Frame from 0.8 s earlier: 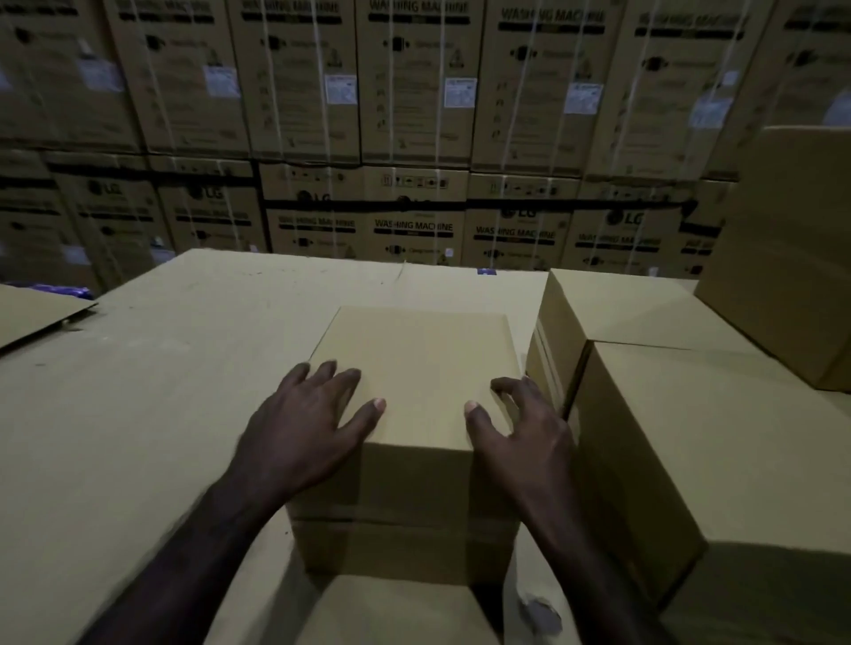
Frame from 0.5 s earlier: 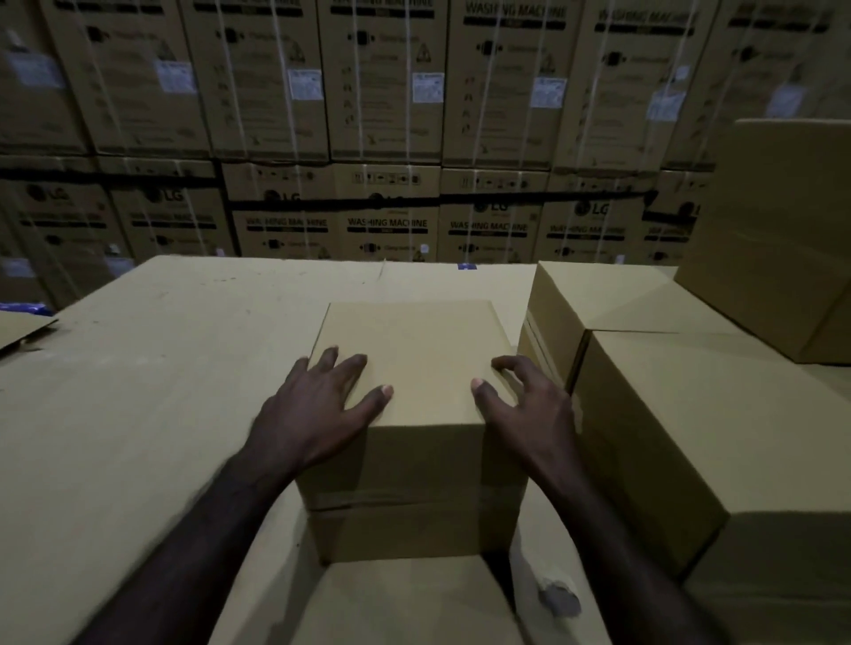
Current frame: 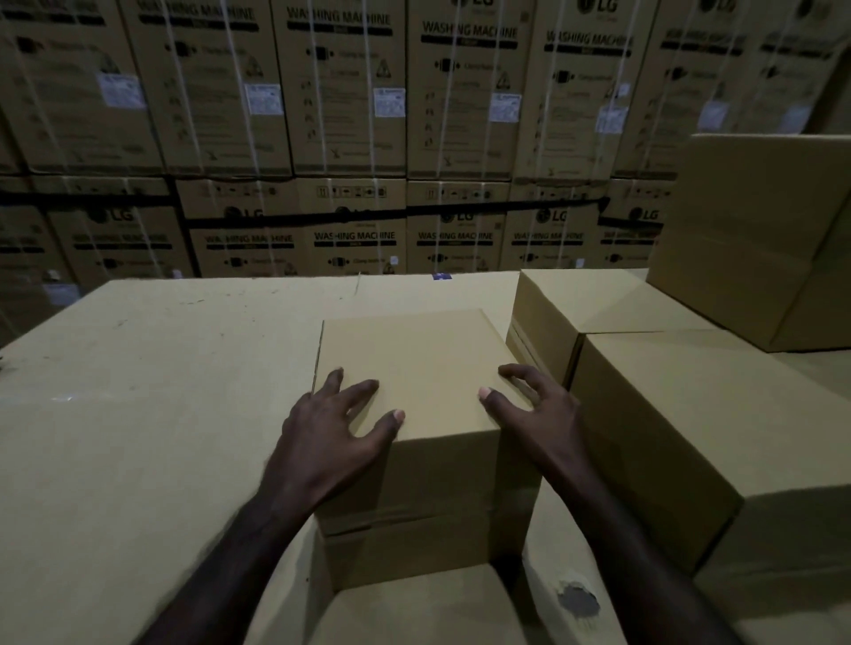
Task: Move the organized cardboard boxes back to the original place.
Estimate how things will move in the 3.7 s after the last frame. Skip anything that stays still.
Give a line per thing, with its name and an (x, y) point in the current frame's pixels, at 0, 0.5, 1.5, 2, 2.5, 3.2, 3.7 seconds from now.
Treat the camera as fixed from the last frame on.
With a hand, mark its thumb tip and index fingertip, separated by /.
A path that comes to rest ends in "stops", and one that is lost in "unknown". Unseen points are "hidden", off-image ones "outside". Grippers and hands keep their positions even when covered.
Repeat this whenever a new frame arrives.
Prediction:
plain brown cardboard box: (419, 439) (418, 353) (594, 171) (729, 234) (744, 261) (731, 250) (742, 248)
left hand: (404, 414)/(375, 374) (396, 322)/(366, 276) (611, 29)/(552, 9) (772, 93)/(693, 93) (777, 110)/(719, 118) (749, 109)/(698, 114) (757, 109)/(707, 118)
right hand: (484, 389)/(499, 366) (491, 303)/(506, 281) (730, 17)/(740, 14) outside outside (846, 114)/(808, 139) (842, 120)/(817, 142)

